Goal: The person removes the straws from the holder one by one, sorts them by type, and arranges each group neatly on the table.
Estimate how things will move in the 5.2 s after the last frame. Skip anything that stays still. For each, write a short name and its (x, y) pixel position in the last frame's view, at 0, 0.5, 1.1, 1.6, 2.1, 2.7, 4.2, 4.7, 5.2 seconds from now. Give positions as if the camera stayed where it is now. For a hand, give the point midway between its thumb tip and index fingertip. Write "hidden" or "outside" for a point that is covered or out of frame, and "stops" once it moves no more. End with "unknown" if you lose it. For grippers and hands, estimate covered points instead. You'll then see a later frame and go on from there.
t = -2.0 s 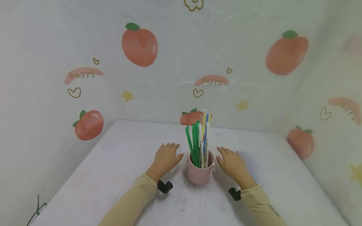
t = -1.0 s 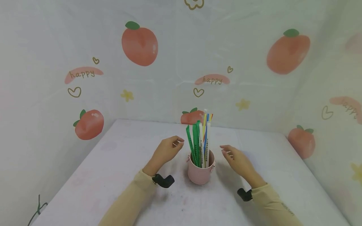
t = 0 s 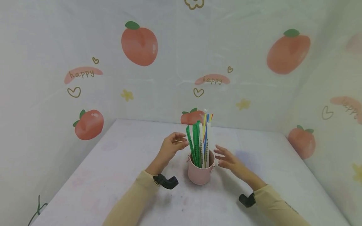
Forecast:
green wrapped straw: (192, 149) (192, 149) (192, 149) (192, 149) (192, 149) (193, 148) (192, 148) (189, 138) (178, 120)
left hand: (185, 140) (188, 142) (189, 143) (189, 144) (190, 145) (191, 146) (190, 145) (186, 132) (175, 113)
right hand: (215, 155) (210, 163) (209, 168) (207, 172) stops

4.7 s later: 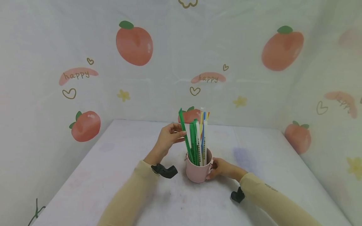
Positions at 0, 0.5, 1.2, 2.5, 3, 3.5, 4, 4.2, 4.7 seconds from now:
green wrapped straw: (186, 137) (175, 119) (175, 156) (178, 161) stops
left hand: (183, 131) (171, 112) (173, 146) (176, 153) stops

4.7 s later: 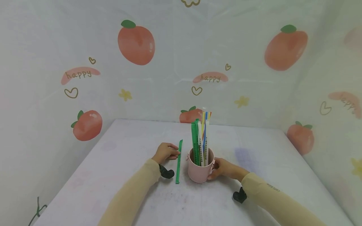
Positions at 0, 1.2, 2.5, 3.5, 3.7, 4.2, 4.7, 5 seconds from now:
green wrapped straw: (195, 146) (195, 146) (196, 146) (193, 144) (192, 142) (182, 125) (172, 141) (171, 151)
left hand: (177, 152) (192, 138) (193, 142) (191, 138) (189, 134) (177, 114) (169, 129) (169, 139)

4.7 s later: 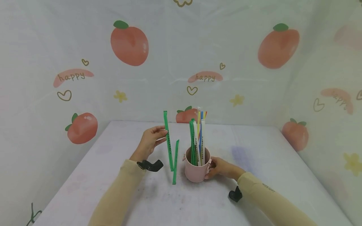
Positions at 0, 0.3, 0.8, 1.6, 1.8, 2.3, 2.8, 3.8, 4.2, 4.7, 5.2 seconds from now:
green wrapped straw: (169, 141) (168, 152) (169, 160) (170, 162) stops
left hand: (164, 130) (165, 140) (168, 149) (169, 152) (169, 152) (170, 152) (169, 152) (169, 151) (168, 147) (174, 132) (186, 135)

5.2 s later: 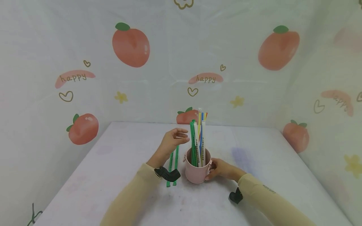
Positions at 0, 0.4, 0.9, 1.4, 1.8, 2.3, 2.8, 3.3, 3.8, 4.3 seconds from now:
green wrapped straw: (193, 147) (193, 147) (193, 147) (194, 147) (193, 147) (192, 145) (190, 142) (185, 135) (177, 131) (170, 135)
left hand: (187, 136) (189, 140) (191, 142) (192, 143) (191, 143) (190, 141) (188, 136) (182, 127) (171, 121) (165, 125)

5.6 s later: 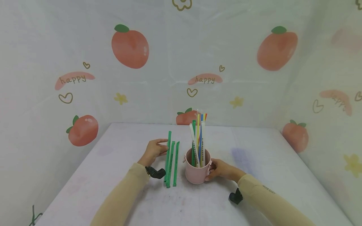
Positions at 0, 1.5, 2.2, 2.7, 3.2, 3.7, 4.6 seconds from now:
left hand: (166, 145) (165, 152) stops

